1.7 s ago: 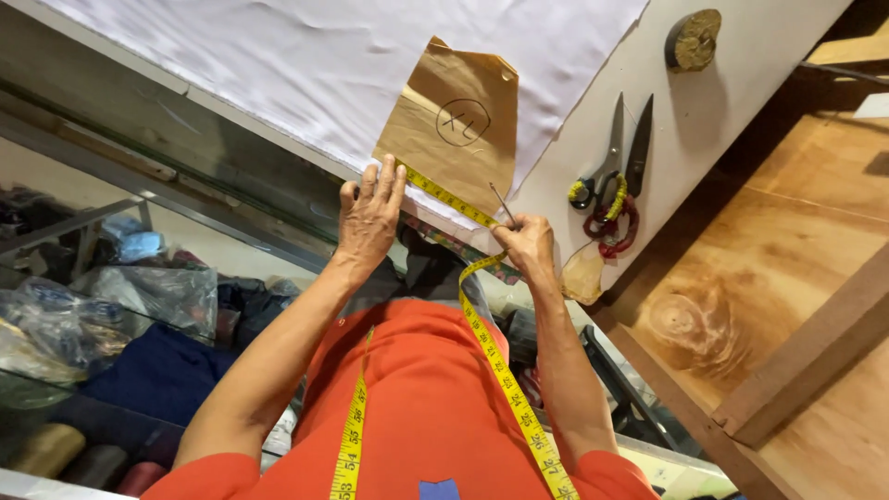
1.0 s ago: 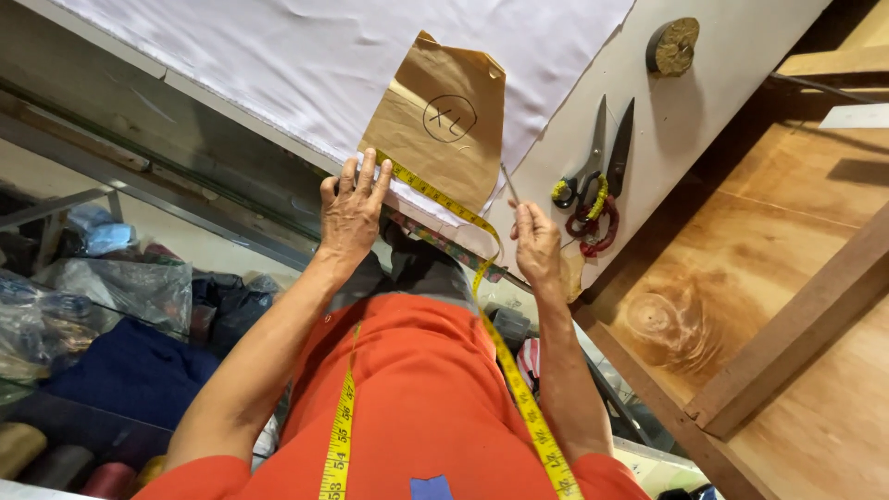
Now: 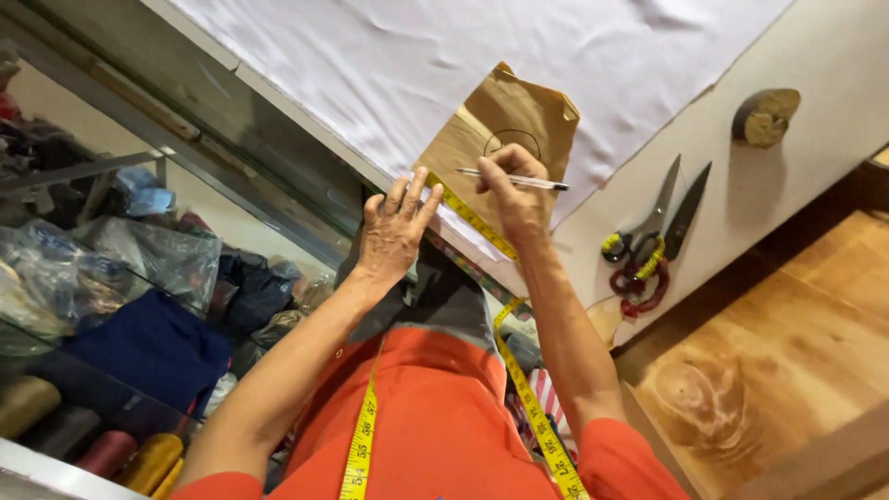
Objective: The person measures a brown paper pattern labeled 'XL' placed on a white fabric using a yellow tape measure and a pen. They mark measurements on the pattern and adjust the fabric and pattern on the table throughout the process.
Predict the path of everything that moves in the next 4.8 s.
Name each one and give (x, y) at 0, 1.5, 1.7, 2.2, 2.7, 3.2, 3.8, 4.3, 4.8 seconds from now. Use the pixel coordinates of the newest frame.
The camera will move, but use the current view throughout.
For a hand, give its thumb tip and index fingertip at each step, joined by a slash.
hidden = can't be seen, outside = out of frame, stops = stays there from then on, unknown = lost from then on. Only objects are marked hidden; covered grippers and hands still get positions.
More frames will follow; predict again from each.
yellow tape measure: (489, 235) (456, 276) (455, 276) (453, 273) (458, 269) stops
pen with black cap: (517, 179) (465, 183) (465, 183) (463, 188) (470, 178) (467, 179) (469, 178) (470, 186) (468, 175)
right hand: (480, 159)/(481, 165) (430, 155)/(441, 166) (431, 154)/(441, 166) (429, 153)/(436, 165) (438, 149)/(444, 159) (435, 149)/(444, 160) (439, 145)/(446, 157) (440, 149)/(447, 161) (436, 142)/(445, 152)

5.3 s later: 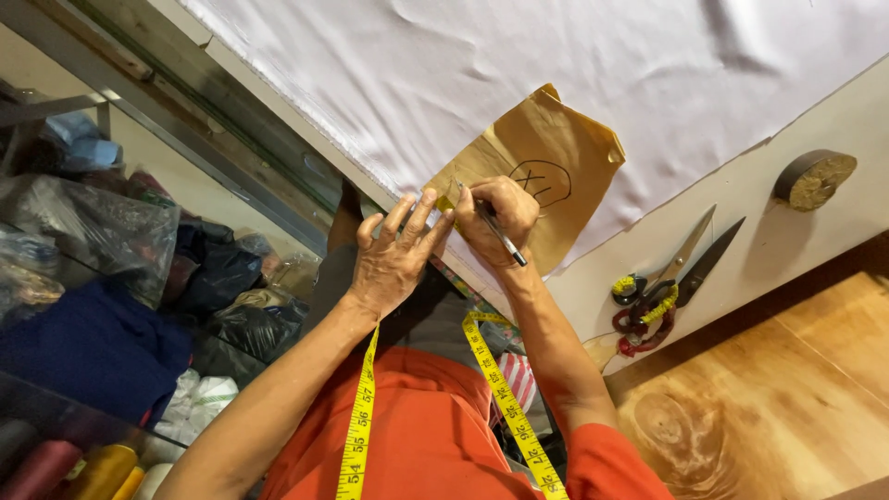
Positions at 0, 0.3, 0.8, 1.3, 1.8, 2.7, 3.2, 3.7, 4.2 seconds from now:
yellow tape measure: (471, 319) (471, 320) (471, 321) (503, 272) (509, 279) (496, 355) (501, 272) (492, 353) (490, 351)
pen with black cap: (496, 229) (499, 230) (504, 234) (585, 309) (580, 286) (500, 266) (547, 303) (495, 251) (488, 249)
left hand: (407, 234)/(454, 212) (408, 234)/(454, 212) (409, 235)/(453, 213) (414, 237)/(453, 216) (418, 240)/(453, 220) stops
right hand: (464, 188)/(471, 200) (467, 187)/(474, 199) (473, 186)/(479, 202) (590, 278)/(542, 283) (559, 254)/(559, 254) (482, 233)/(485, 238) (528, 273)/(533, 275) (471, 222)/(476, 226) (467, 218)/(473, 224)

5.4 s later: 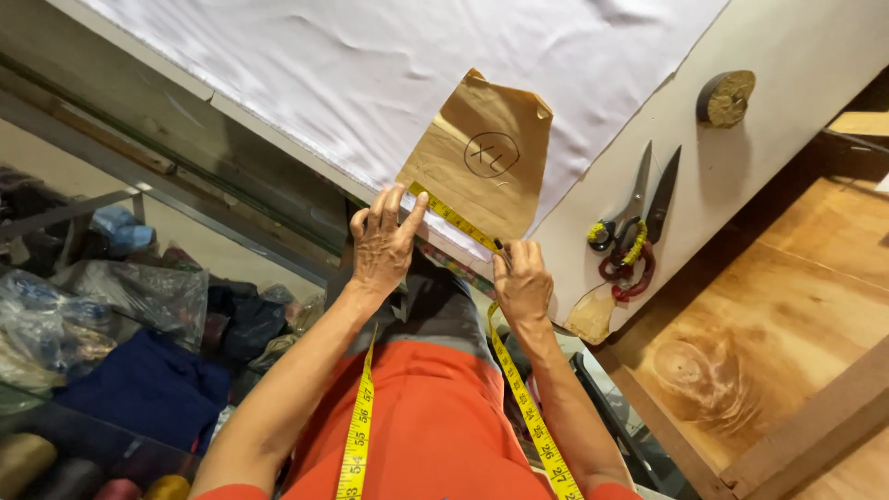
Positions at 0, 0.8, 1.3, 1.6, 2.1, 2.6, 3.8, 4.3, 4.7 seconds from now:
yellow tape measure: (478, 236) (478, 243) (458, 240) (428, 213) (409, 172) (407, 179) (404, 168) stops
pen with black cap: (503, 254) (507, 257) (480, 245) (444, 232) (424, 213) (420, 225) (415, 218) stops
left hand: (404, 225)/(424, 197) (404, 229)/(424, 196) (404, 211)/(417, 183) (406, 193)/(423, 175) (410, 135)/(441, 121) (418, 154)/(443, 123) (417, 147)/(443, 122) stops
right hand: (496, 257)/(505, 251) (492, 258)/(497, 265) (445, 246)/(447, 247) (415, 222)/(415, 227) (391, 197)/(388, 205) (392, 210)/(387, 218) (388, 205)/(382, 216) stops

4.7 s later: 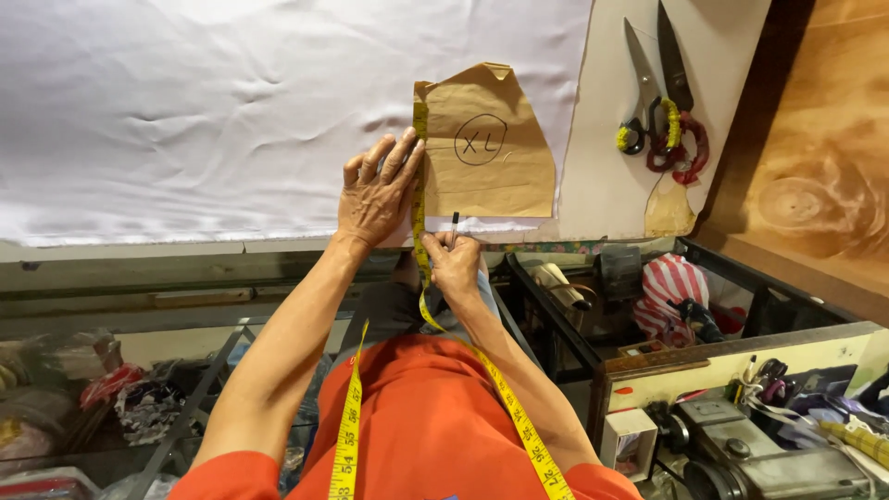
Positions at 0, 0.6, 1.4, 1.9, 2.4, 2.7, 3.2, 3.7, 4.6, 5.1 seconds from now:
yellow tape measure: (418, 219) (418, 215) (416, 211) (419, 222) (430, 234) (483, 296) (645, 439) stops
pen with black cap: (453, 232) (453, 227) (453, 224) (450, 224) (451, 226) (513, 295) (594, 248) (566, 205) (559, 204) (558, 201)
white fabric: (289, 117) (289, 117) (289, 117) (289, 117) (289, 117) (289, 117) (289, 117) (310, 126) (317, 134) (294, 150)
left hand: (415, 176)/(425, 145) (415, 176)/(425, 145) (415, 176)/(424, 143) (412, 179)/(422, 131) (407, 174)/(411, 125) (372, 188)/(369, 173) (420, 196)/(404, 206) (425, 204)/(415, 208) (424, 253)/(423, 241) (406, 263)/(407, 247)
right hand: (423, 236)/(425, 246) (425, 231)/(424, 240) (423, 230)/(423, 241) (425, 231)/(424, 241) (426, 234)/(425, 242) (490, 303)/(495, 305) (567, 248)/(570, 250) (537, 213)/(550, 218) stops

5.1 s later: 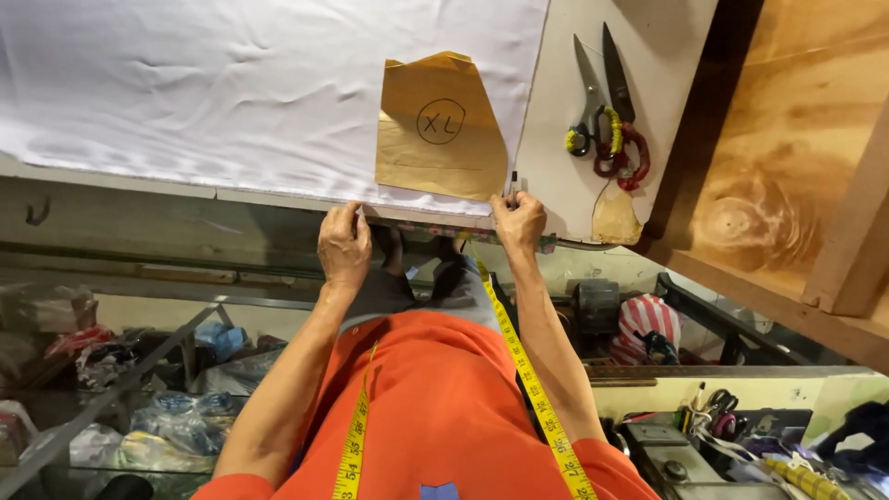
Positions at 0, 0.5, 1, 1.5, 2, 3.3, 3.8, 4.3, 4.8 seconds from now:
yellow tape measure: (508, 333) (508, 333) (508, 333) (508, 333) (508, 333) (564, 319) (470, 274) (483, 191) (491, 180)
pen with black cap: (513, 190) (513, 190) (515, 191) (516, 192) (517, 191) (519, 275) (508, 243) (533, 186) (534, 179)
white fabric: (267, 94) (267, 97) (283, 94) (273, 95) (272, 96) (315, 108) stops
left hand: (360, 220)/(361, 205) (357, 208)/(355, 194) (364, 206)/(364, 192) (389, 219)/(393, 196) (385, 223)/(388, 204) (493, 275)/(487, 299) (462, 264)/(462, 264) (416, 191)/(408, 192) (398, 178)/(399, 180)
right hand: (497, 199)/(501, 209) (497, 199)/(502, 210) (497, 199)/(503, 210) (496, 200)/(504, 211) (500, 200)/(504, 212) (515, 295)/(515, 304) (487, 275)/(496, 270) (511, 207)/(516, 209) (512, 198)/(517, 200)

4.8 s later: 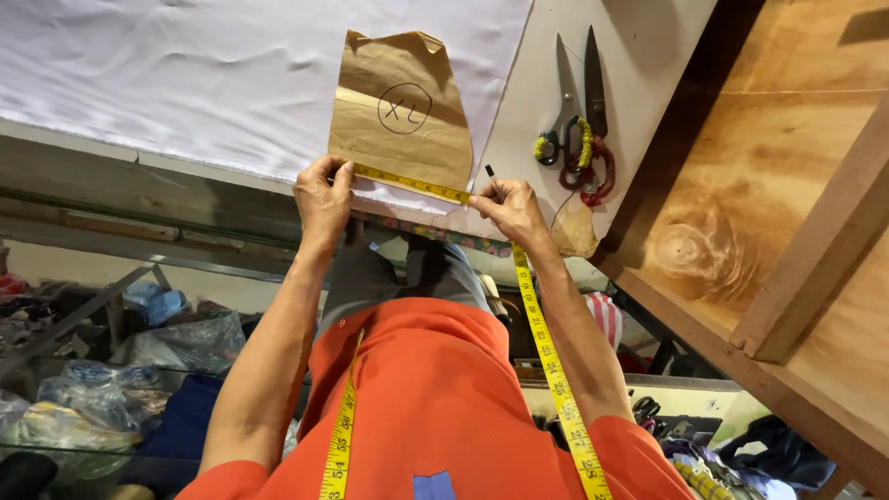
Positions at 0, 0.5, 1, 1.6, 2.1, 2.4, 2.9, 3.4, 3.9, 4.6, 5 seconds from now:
yellow tape measure: (442, 192) (441, 191) (443, 195) (437, 194) (433, 192) (436, 194) (437, 193) (433, 192) (434, 192) (439, 195) (390, 183)
pen with black cap: (496, 183) (493, 179) (491, 187) (492, 186) (494, 185) (493, 184) (492, 183) (493, 184) (496, 181) (523, 175) (391, 145)
left hand: (350, 164)/(351, 166) (356, 165)/(346, 169) (358, 164)/(348, 169) (358, 169)/(349, 170) (364, 192)/(354, 168) stops
right hand: (471, 200)/(476, 203) (468, 199)/(477, 202) (465, 204)/(478, 207) (465, 204)/(480, 208) (467, 204)/(482, 207) (467, 203)/(482, 206) (466, 202)/(481, 205) (466, 201)/(482, 204) (467, 201)/(484, 203) (504, 162)/(492, 181) (360, 153)/(364, 148)

